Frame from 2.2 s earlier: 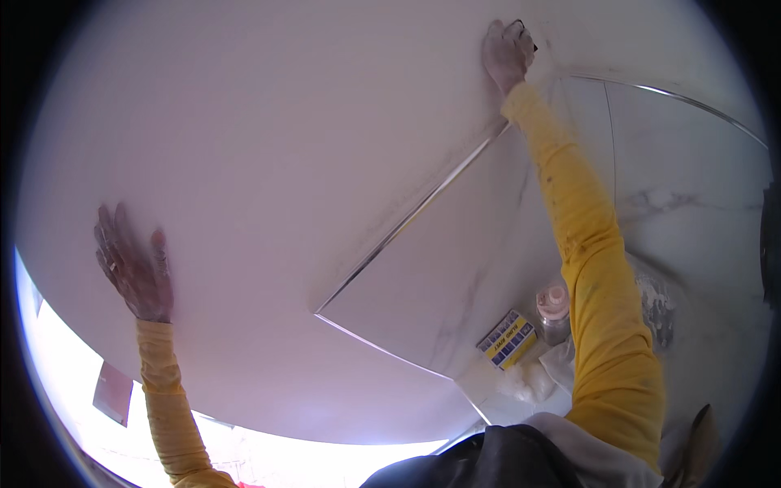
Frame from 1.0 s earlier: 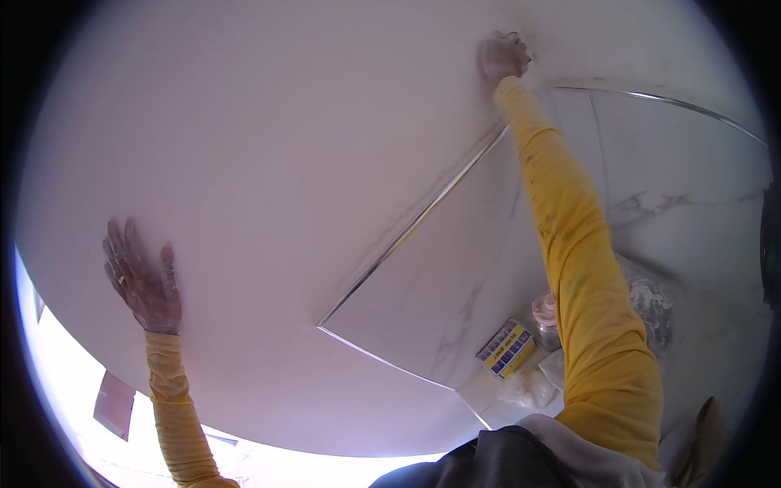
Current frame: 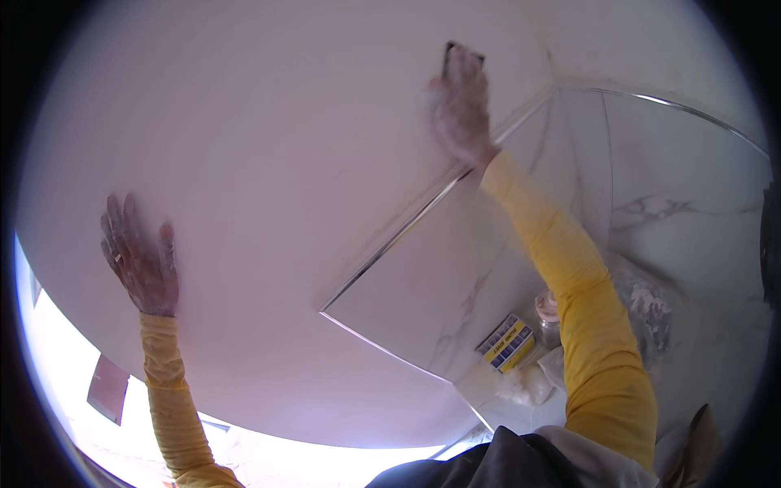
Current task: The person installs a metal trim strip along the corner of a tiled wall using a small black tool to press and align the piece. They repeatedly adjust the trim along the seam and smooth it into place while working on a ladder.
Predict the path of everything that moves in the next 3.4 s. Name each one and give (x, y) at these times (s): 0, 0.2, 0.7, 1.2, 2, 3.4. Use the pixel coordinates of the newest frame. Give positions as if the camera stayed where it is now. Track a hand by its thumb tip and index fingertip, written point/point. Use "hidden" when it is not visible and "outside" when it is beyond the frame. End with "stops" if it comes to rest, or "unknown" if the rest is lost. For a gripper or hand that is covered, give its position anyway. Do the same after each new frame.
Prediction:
black sanding pad: (461, 59) (526, 39) (490, 42) (548, 48) (550, 58) (537, 71)
left hand: (168, 215)/(131, 186) (175, 210)/(138, 179) stops
right hand: (449, 62)/(473, 37) (480, 33)/(507, 29) (476, 38)/(496, 34) (518, 32)/(534, 39) (534, 54)/(537, 52) (521, 69)/(526, 70)

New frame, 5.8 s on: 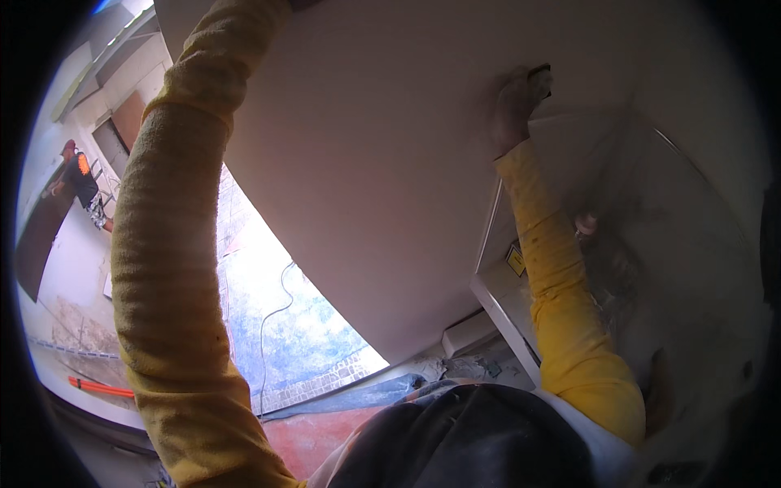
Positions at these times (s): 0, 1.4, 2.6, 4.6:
black sanding pad: (539, 79) (487, 148) (488, 174) (480, 123)
right hand: (524, 68)/(536, 73) (466, 180)/(477, 158) (478, 184)/(483, 165) (450, 158)/(473, 135)

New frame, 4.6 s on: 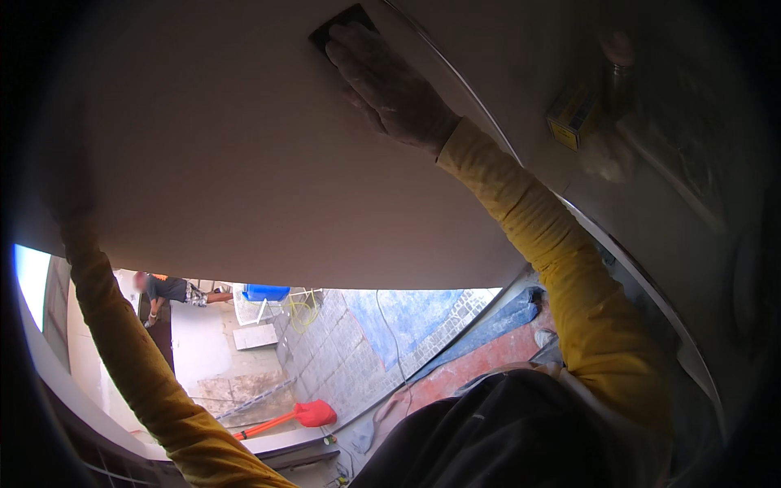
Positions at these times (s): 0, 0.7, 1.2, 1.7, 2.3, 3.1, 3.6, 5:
black sanding pad: (343, 34) (465, 99) (404, 58) (493, 310) (642, 223) (379, 27) (412, 68) (480, 172)
right hand: (350, 97)/(343, 56) (473, 129)/(463, 104) (425, 104)/(404, 72) (498, 307)/(490, 298) (652, 227)/(643, 217) outside/(347, 6) (391, 39)/(393, 51) (490, 184)/(480, 159)

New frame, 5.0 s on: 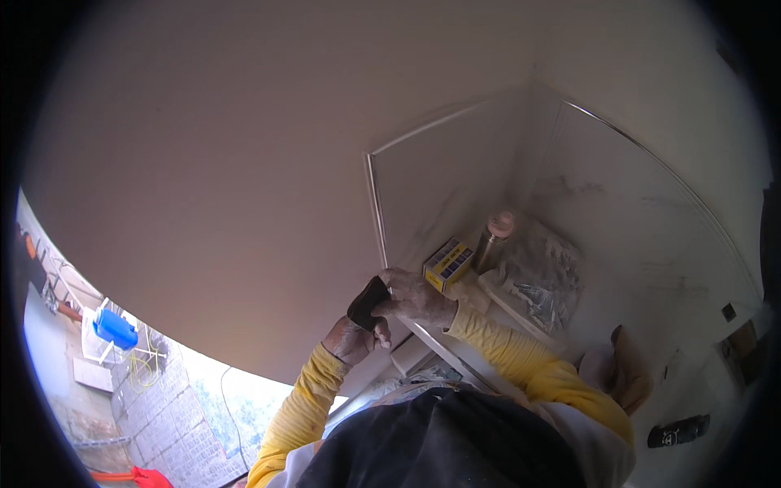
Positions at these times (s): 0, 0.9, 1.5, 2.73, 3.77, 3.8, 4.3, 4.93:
black sanding pad: (369, 303) (547, 94) (511, 64) (517, 56) (520, 65) (507, 67) (513, 62) (501, 63)
left hand: (363, 304)/(386, 304) (456, 146)/(463, 110) (429, 150)/(446, 112) (176, 104)/(159, 61) (182, 98)/(166, 49) (186, 91)/(172, 43) unknown
right hand: (376, 313)/(373, 294) (553, 93)/(553, 91) (500, 62)/(513, 64) (500, 50)/(501, 49) (504, 61)/(506, 66) (502, 63)/(505, 67) (501, 56)/(502, 57) (493, 64)/(495, 62)

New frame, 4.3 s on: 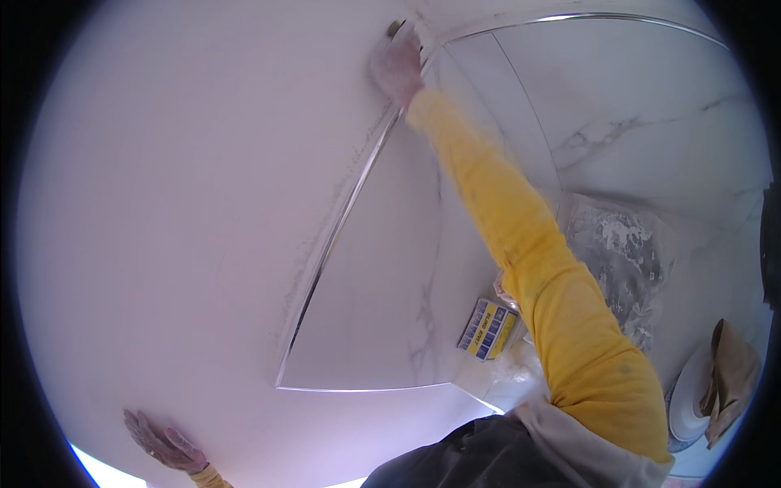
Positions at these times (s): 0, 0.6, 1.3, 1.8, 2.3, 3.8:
black sanding pad: (399, 32) (383, 51) (374, 81) (377, 72) (359, 103) (297, 199)
right hand: (376, 43)/(383, 38) (373, 63)/(378, 55) (343, 77)/(357, 63) (329, 114)/(337, 69) (306, 118)/(338, 77) (258, 233)/(276, 182)

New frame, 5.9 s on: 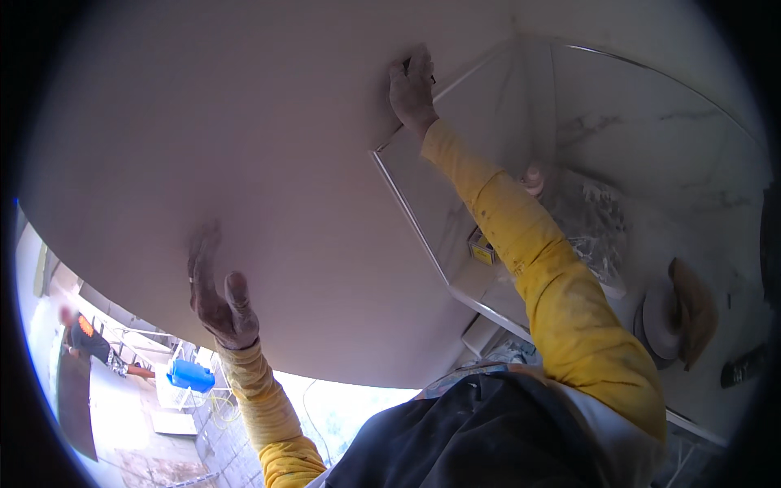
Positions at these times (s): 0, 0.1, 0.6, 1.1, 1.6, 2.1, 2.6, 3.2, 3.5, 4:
black sanding pad: (415, 70) (439, 54) (490, 26) (491, 24) (442, 48) (500, 213) (617, 259) (606, 209) (616, 220) (626, 242)
left hand: (234, 267)/(218, 229) (314, 208)/(295, 178) (406, 142)/(394, 115) (401, 134)/(393, 119) (364, 212)/(360, 212) (408, 167)/(382, 133) (511, 78)/(497, 52) (528, 59)/(513, 37) (518, 82)/(497, 51) (534, 59)/(523, 37)
right hand: (392, 62)/(417, 49) (422, 44)/(445, 34) (483, 18)/(498, 18) (481, 19)/(482, 17) (416, 46)/(419, 45) (498, 215)/(505, 185) (628, 257)/(630, 244) (619, 208)/(617, 197) (629, 220)/(627, 207) (639, 241)/(637, 231)

